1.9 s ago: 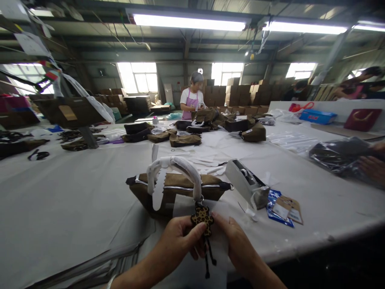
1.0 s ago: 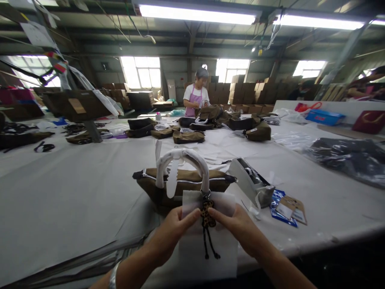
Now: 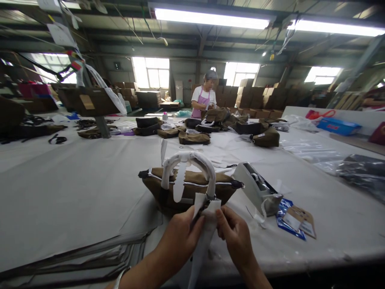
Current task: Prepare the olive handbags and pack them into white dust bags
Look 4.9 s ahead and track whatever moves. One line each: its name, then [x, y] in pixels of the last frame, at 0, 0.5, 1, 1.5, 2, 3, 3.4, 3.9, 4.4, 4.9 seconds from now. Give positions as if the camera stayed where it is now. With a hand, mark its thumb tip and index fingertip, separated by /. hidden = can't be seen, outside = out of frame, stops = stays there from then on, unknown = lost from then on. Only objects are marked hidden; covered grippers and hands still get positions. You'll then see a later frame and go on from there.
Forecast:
white wrapping sheet: [205, 230] [202, 229] [202, 224] [203, 233] [200, 232] [200, 232] [199, 234] [194, 235] [197, 233] [198, 235]
left hand: [206, 217]/[208, 218] [200, 212]/[196, 201] [199, 220]/[203, 211] [197, 214]/[197, 213] [207, 218]/[207, 215] stops
right hand: [212, 211]/[214, 224] [206, 210]/[218, 228] [204, 213]/[208, 225] [210, 210]/[206, 215] [257, 192]/[255, 191] [280, 205]/[281, 209] [291, 222]/[285, 215] [207, 217]/[208, 225] [206, 203]/[219, 217] [215, 217]/[206, 213]

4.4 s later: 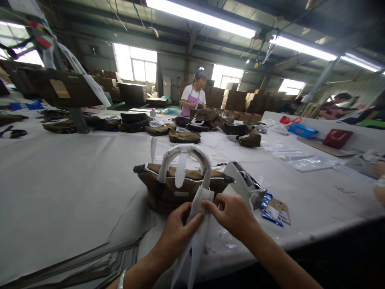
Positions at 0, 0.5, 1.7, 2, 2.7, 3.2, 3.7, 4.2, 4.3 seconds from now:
white wrapping sheet: [197, 231] [199, 233] [199, 224] [200, 222] [198, 221] [199, 225] [198, 225] [199, 228] [202, 231]
left hand: [203, 214]/[204, 211] [207, 213]/[206, 211] [200, 228]/[199, 217] [203, 227]/[201, 218] [200, 227]/[198, 217] [201, 227]/[200, 216] [200, 231]/[201, 216] [201, 233]/[197, 214] [205, 232]/[198, 211]
right hand: [204, 201]/[216, 213] [215, 214]/[205, 211] [254, 183]/[252, 182] [259, 175]/[257, 183] [262, 197]/[265, 201] [237, 217]/[229, 212] [200, 223]/[212, 192] [217, 232]/[219, 211] [207, 228]/[207, 207]

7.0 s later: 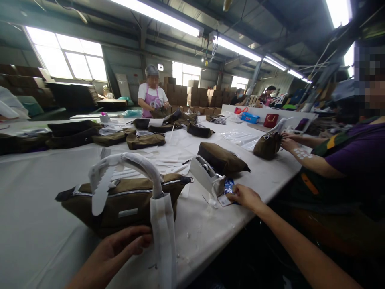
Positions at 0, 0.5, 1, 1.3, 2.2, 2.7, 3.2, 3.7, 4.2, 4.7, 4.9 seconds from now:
olive handbag with wrapped handles: [126, 206] [126, 206] [126, 206] [127, 215] [122, 217] stops
brown barcode hang tag: [227, 197] [239, 193] [210, 208] [149, 235] [156, 228] [160, 224] [153, 232] [146, 239] [127, 248] [126, 244] [126, 250]
right hand: [230, 194]/[235, 193] [239, 179]/[236, 179] [203, 182]/[201, 185] [141, 197]/[140, 202] [154, 214]/[149, 212] [148, 226]/[147, 224] [149, 209]/[146, 202] [157, 208]/[146, 210] [152, 213]/[146, 213] [150, 207]/[145, 210] [146, 208]/[143, 210]

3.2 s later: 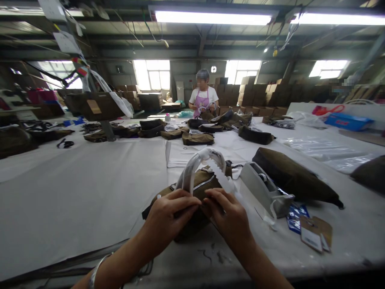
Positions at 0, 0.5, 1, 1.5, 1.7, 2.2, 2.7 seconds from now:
brown barcode hang tag: [220, 219] [213, 223] [199, 222] [200, 219] [200, 224] stops
right hand: [208, 200]/[205, 192] [216, 201]/[207, 199] [212, 204]/[208, 202] [213, 197]/[208, 199] [209, 197]/[205, 198] [206, 202]/[204, 199] [206, 204]/[204, 203]

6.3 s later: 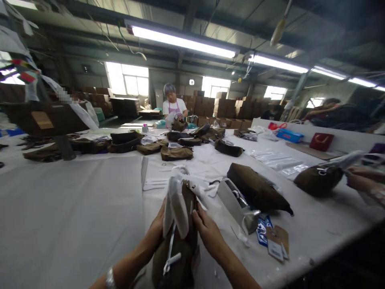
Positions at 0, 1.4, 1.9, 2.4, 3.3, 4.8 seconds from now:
olive handbag with wrapped handles: [177, 237] [261, 162] stops
olive handbag with leopard charm: [177, 153] [177, 153] [179, 151] [182, 150] [188, 233] [186, 244]
right hand: [196, 212]/[195, 202] [195, 161]/[195, 162] unknown

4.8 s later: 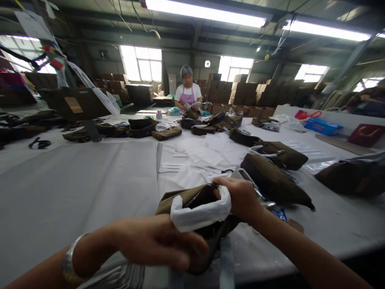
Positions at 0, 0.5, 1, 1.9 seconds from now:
olive handbag with leopard charm: [199, 221] [195, 207] [203, 208] [196, 200]
coiled black strap: hidden hidden [204, 218] [152, 173]
left hand: [190, 267]/[209, 250] [203, 227]/[205, 224] [197, 240]/[202, 229] [147, 166]/[151, 168]
right hand: [216, 189]/[213, 186] [214, 182]/[216, 184] [212, 177]/[213, 180] [212, 177]/[210, 179]

